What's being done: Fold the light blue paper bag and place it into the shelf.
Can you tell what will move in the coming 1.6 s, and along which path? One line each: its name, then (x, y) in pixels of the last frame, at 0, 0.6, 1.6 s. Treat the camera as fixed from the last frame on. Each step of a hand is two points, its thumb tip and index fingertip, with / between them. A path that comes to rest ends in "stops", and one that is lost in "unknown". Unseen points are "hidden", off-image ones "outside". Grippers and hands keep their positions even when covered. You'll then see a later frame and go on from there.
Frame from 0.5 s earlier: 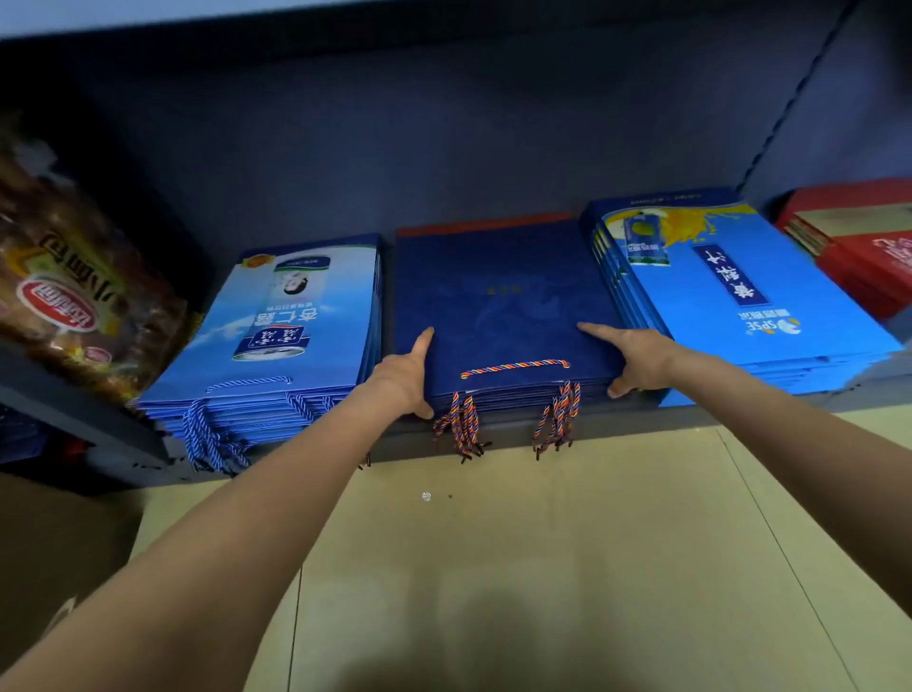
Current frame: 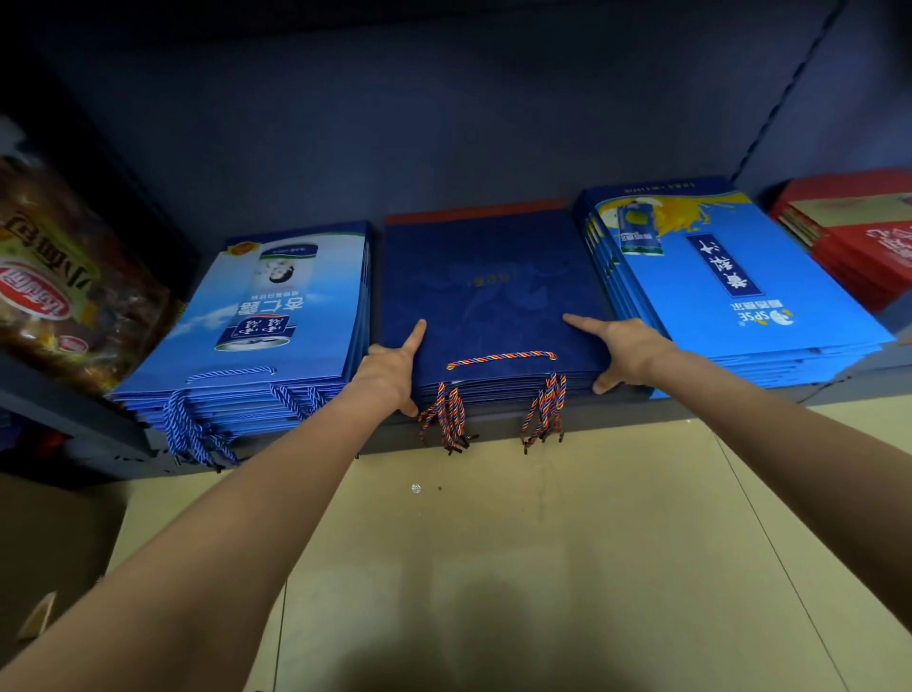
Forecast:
left hand: (418, 415)/(417, 318) (449, 391)/(456, 291) (671, 376)/(669, 300)
right hand: (592, 392)/(567, 310) (721, 333)/(692, 273) (812, 381)/(765, 280)

